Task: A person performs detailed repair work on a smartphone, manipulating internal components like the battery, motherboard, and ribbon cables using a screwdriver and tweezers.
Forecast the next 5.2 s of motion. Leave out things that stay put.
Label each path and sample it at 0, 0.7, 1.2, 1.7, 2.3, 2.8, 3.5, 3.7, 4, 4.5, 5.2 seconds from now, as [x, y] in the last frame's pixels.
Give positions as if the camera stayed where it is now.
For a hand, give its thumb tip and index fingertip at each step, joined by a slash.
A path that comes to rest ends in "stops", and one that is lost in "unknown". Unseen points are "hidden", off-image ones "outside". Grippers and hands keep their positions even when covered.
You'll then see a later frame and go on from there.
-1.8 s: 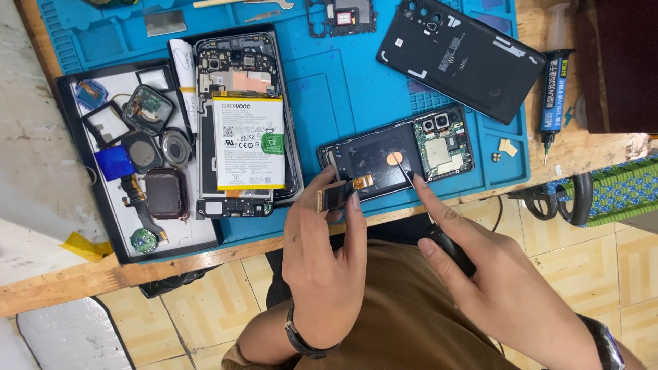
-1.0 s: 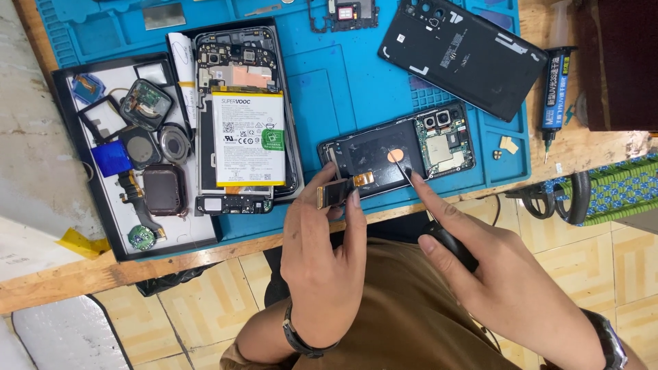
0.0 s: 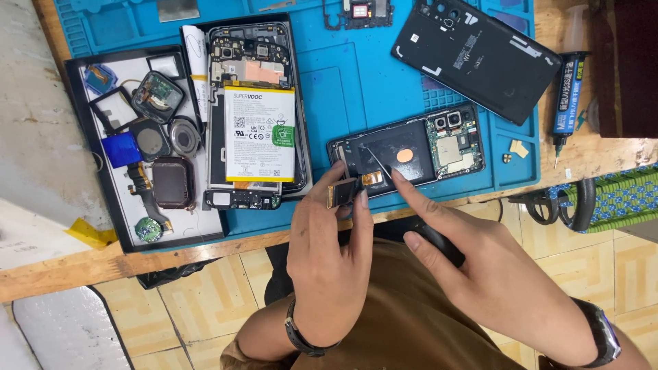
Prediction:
black-handled screwdriver: [425, 228] [414, 226] [419, 226] [417, 226] [440, 228] [437, 229] [443, 230] [444, 230] [449, 235] [480, 237] [473, 214]
right hand: [410, 245]/[397, 169] [401, 241]/[389, 165] [406, 243]/[395, 164] [404, 243]/[390, 165] [428, 247]/[406, 173] [427, 247]/[404, 175] [433, 247]/[409, 175] [435, 250]/[409, 181] [439, 253]/[411, 184] [484, 254]/[430, 201] [477, 233]/[413, 183]

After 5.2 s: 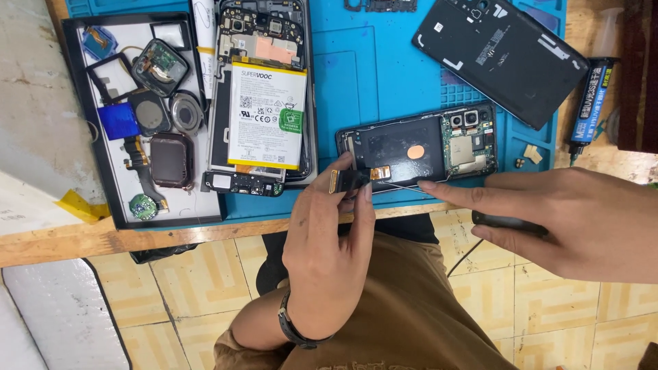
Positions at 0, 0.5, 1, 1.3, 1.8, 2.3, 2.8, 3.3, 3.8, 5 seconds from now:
black-handled screwdriver: [481, 217] [474, 217] [502, 238] [497, 236] [493, 235] [494, 228] [493, 228] [480, 218] [477, 216] outside
black ribbon cable: [350, 180] [348, 181] [346, 181] [347, 180] [348, 177] [350, 177] [350, 177] [350, 177] [349, 176] [400, 167]
left hand: [368, 191]/[349, 207] [367, 192]/[349, 205] [367, 192]/[346, 212] [366, 196]/[343, 212] [367, 194]/[351, 202] [369, 195]/[351, 199] [369, 195]/[352, 193] [371, 195]/[352, 198] [369, 193]/[350, 197] outside
right hand: [484, 236]/[421, 179] [477, 237]/[415, 180] [497, 259]/[469, 182] [494, 256]/[464, 181] [487, 257]/[460, 181] [484, 251]/[465, 171] [483, 250]/[462, 171] [471, 237]/[451, 160] [470, 239]/[448, 160] outside/[435, 360]

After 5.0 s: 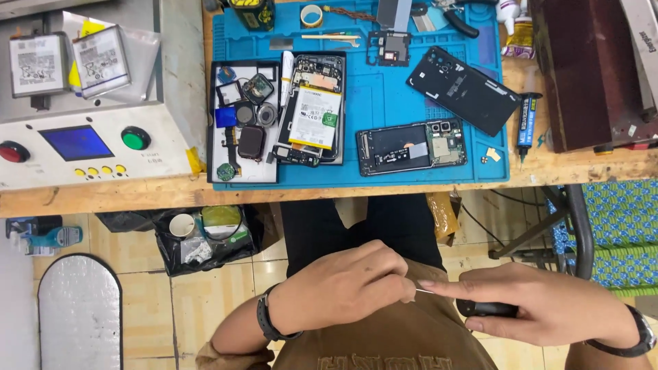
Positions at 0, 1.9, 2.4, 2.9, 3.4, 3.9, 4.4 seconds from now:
silver replacement phone battery: [101, 61] [101, 61] [101, 61] [68, 41] [316, 259] [319, 217] [339, 200]
blue adhesive backing film: hidden hidden hidden hidden [314, 256] [319, 217] [338, 198]
left hand: [397, 276]/[401, 290] [215, 240]/[208, 224] [104, 53]/[41, 54] [51, 53]/[41, 64] [273, 277]/[289, 266] [297, 211]/[286, 196] [337, 233]/[328, 223]

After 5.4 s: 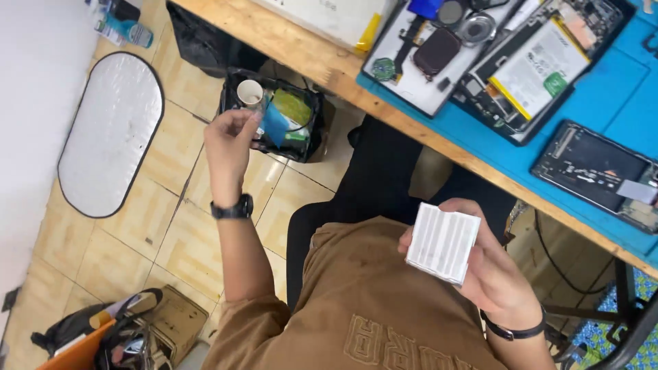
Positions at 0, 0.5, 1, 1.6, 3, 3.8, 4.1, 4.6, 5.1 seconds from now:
opened black smartphone body: [601, 177] [601, 177] [601, 177] [601, 177] [601, 177] [601, 177] [607, 174] [585, 210] [596, 180]
silver replacement phone battery: [443, 243] [418, 196] [431, 193] [419, 205] [517, 282] [636, 291] [634, 299] outside outside
black ribbon cable: [607, 181] [607, 181] [607, 181] [607, 181] [607, 181] [607, 181] [607, 181] [649, 226] outside
left hand: [261, 112]/[261, 119] [293, 121]/[294, 111] [407, 188]/[400, 155] [418, 202]/[413, 198] [628, 239]/outside outside outside outside/[630, 129] [639, 216]/[583, 132]
right hand: [473, 248]/[440, 210] [460, 188]/[409, 189] [461, 214]/[434, 187] [419, 244]/[449, 177] [520, 317]/[534, 244] outside/[645, 259] outside/[637, 262] outside outside

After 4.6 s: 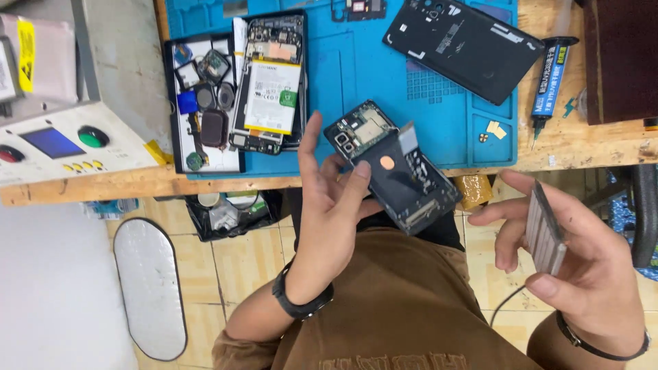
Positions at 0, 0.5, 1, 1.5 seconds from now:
opened black smartphone body: [392, 168] [380, 141] stops
silver replacement phone battery: [545, 230] [475, 198] [490, 195] [319, 127]
black ribbon cable: [416, 159] [402, 118] [380, 122] [380, 122]
left hand: [362, 168]/[319, 118] [369, 173]/[306, 135] [336, 196]/[305, 147] [322, 202]/[315, 162]
right hand: [524, 278]/[515, 182] [467, 235]/[457, 164] [467, 240]/[485, 142] [320, 166]/[308, 94]

